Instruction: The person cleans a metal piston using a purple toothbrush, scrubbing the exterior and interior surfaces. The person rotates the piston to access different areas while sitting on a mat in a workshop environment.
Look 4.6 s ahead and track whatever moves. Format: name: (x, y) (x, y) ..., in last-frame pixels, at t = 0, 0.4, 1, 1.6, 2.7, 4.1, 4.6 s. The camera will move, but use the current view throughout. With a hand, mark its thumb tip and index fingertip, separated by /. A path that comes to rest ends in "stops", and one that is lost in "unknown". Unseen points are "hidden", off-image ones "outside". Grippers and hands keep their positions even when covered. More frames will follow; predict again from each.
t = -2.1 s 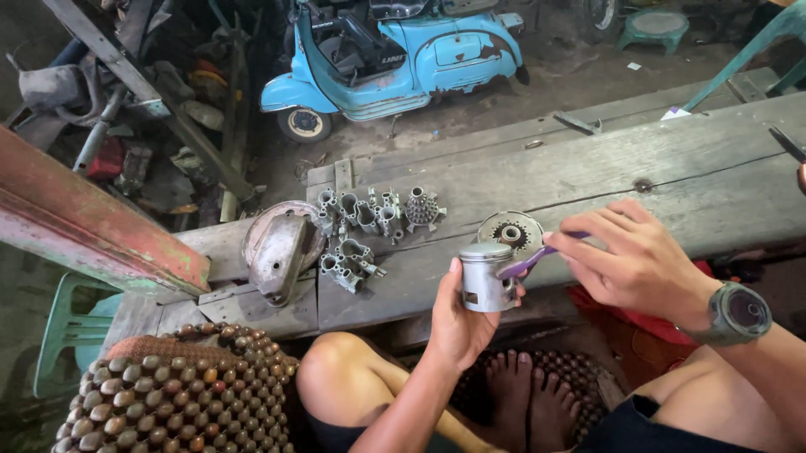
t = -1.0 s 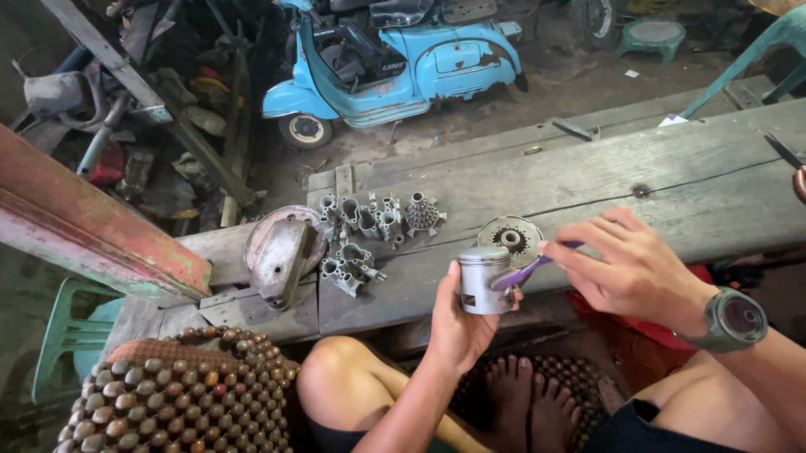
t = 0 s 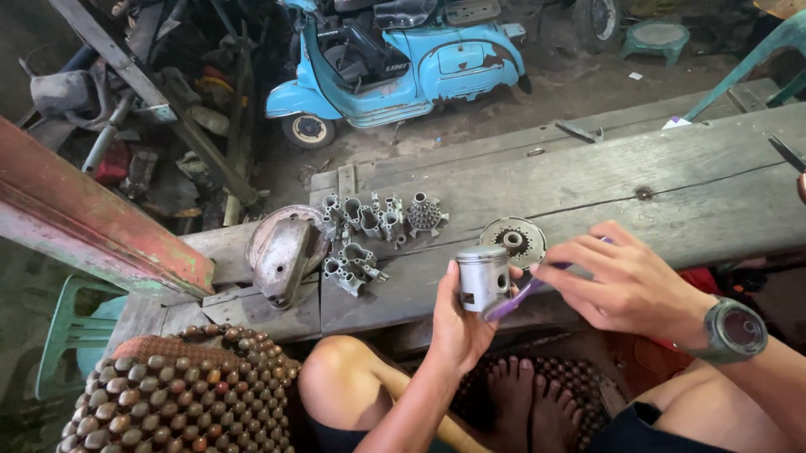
purple toothbrush: (536, 282) (536, 280) (533, 285) (544, 260) (534, 278) (542, 262) (532, 289)
left hand: (453, 262)/(503, 259) (461, 269)/(498, 260) (467, 271)/(487, 259) (468, 273)/(491, 258) (456, 265)/(507, 260) (447, 264)/(500, 257) (445, 263)/(495, 259)
right hand: (559, 279)/(538, 270) (559, 275)/(538, 267) (560, 277)/(539, 271) (565, 260)/(549, 250) (561, 273)/(546, 263) (558, 268)/(543, 257) (554, 285)/(539, 279)

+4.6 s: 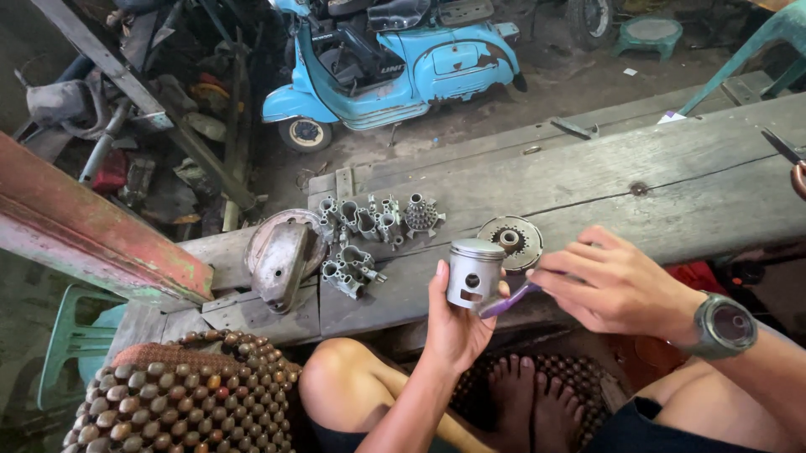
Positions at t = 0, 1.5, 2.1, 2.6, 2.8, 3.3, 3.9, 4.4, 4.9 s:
purple toothbrush: (529, 287) (536, 269) (533, 285) (542, 261) (533, 282) (541, 265) (539, 266) (533, 284) (539, 264)
left hand: (442, 263)/(493, 258) (456, 265)/(497, 257) (454, 265)/(499, 256) (452, 264)/(500, 255) (451, 263)/(501, 257) (451, 264)/(500, 256) (463, 276)/(490, 256) (462, 270)/(477, 259) (457, 265)/(492, 256)
right hand: (550, 283)/(536, 277) (550, 272)/(541, 265) (547, 281)/(538, 274) (555, 266)/(546, 261) (548, 280)/(537, 272) (554, 269)/(545, 262) (549, 270)/(543, 265) (548, 279)/(540, 274) (551, 269)/(542, 263)

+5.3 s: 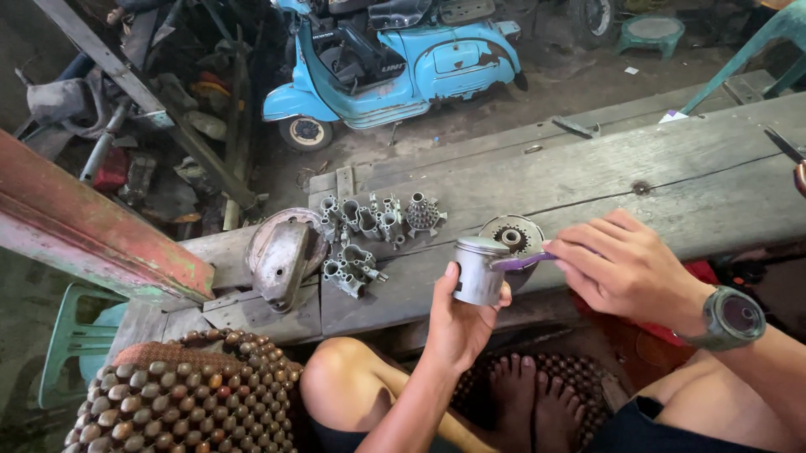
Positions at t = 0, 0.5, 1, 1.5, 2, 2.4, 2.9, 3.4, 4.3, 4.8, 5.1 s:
silver metal piston: (480, 271) (480, 271) (480, 271) (477, 271) (482, 272) (485, 271) (485, 274) (486, 276) (485, 275) (498, 276) (499, 280)
purple toothbrush: (543, 257) (535, 276) (535, 277) (543, 257) (539, 264) (541, 269) (541, 279) (549, 260) (537, 279) (556, 254) (551, 261)
left hand: (454, 264)/(492, 256) (453, 263)/(495, 254) (452, 264)/(491, 255) (451, 263)/(491, 254) (455, 265)/(493, 257) (459, 264)/(496, 257) (459, 264)/(496, 260) (460, 270)/(499, 261) (464, 280)/(482, 265) (474, 278)/(491, 266) (472, 282)/(493, 273)
right hand: (556, 263)/(549, 257) (552, 274)/(541, 270) (550, 276)/(541, 269) (556, 261)/(544, 257) (557, 268)/(547, 262) (561, 268)/(551, 262) (563, 274)/(549, 267) (571, 266)/(555, 253) (565, 271)/(549, 263) (585, 260)/(566, 244) (580, 264)/(561, 253)

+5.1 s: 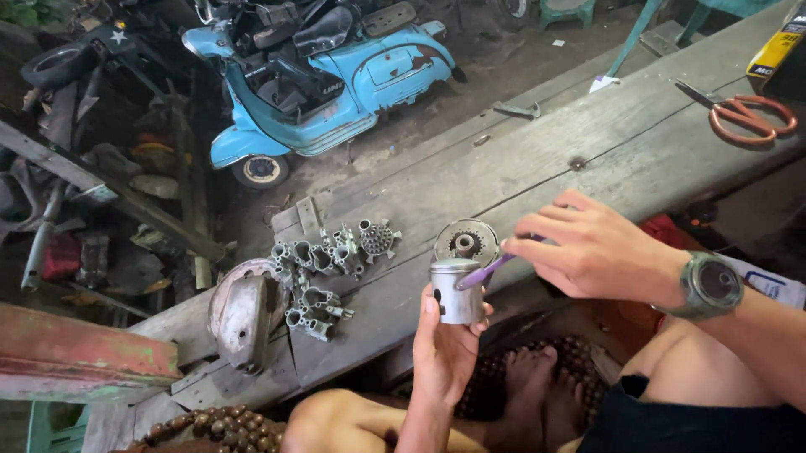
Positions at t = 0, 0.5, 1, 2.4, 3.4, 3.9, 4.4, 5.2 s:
silver metal piston: (457, 291) (458, 284) (459, 265) (472, 265) (476, 265) (482, 267) stops
purple toothbrush: (500, 262) (512, 256) (517, 243) (535, 244) (536, 258) (541, 239) (540, 255) (540, 240)
left hand: (430, 300)/(451, 283) (433, 294)/(449, 281) (435, 274)/(450, 261) (443, 268)/(471, 252) (449, 272)/(480, 254) (454, 273)/(482, 256) stops
right hand: (527, 258)/(507, 252) (536, 251)/(520, 249) (537, 241)/(517, 235) (557, 245)/(536, 237) (553, 259)/(535, 252) (556, 249)/(540, 240) (554, 257)/(540, 252) (558, 247)/(538, 238)

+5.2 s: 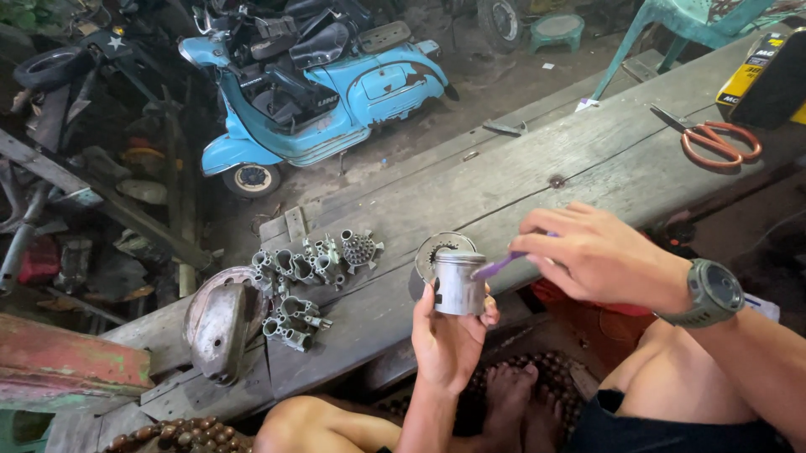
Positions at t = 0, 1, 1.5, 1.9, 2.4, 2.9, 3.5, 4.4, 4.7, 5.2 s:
purple toothbrush: (515, 255) (519, 259) (570, 160) (513, 248) (510, 266) (521, 250) (514, 265) (516, 266) (517, 259) (521, 245)
left hand: (429, 285)/(466, 271) (434, 287)/(471, 271) (442, 292)/(457, 275) (434, 287)/(450, 267) (438, 288)/(455, 270) (440, 293)/(452, 272) (441, 295)/(452, 268) (445, 299)/(465, 273) (447, 300)/(461, 265) (453, 299)/(444, 260)
right hand: (532, 262)/(514, 254) (529, 268)/(514, 260) (572, 174)/(567, 144) (530, 255)/(514, 239) (523, 268)/(512, 262) (534, 252)/(520, 249) (529, 264)/(515, 259) (531, 263)/(519, 259) (534, 256)/(521, 252) (541, 242)/(528, 238)

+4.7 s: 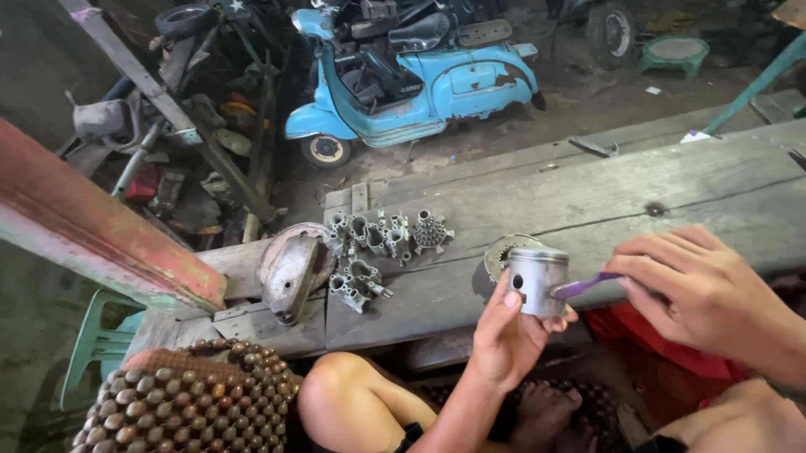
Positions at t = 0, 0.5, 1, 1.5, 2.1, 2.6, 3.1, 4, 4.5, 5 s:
purple toothbrush: (606, 276) (614, 262) (613, 261) (601, 278) (599, 280) (606, 269) (599, 284) (606, 267) (587, 294) (601, 269)
left hand: (520, 299)/(538, 270) (529, 299)/(523, 260) (539, 306)/(514, 254) (516, 295)/(533, 256) (509, 289)/(546, 266) (502, 291)/(542, 270) (509, 290)/(543, 262) (504, 293)/(522, 263) stops
right hand: (626, 277)/(613, 269) (638, 265)/(624, 257) (632, 265)/(619, 259) (622, 277)/(611, 269) (619, 280)/(607, 273) (624, 275)/(612, 267) (617, 284)/(607, 276) (623, 278)/(609, 267) (611, 292)/(597, 283) (624, 274)/(607, 267)

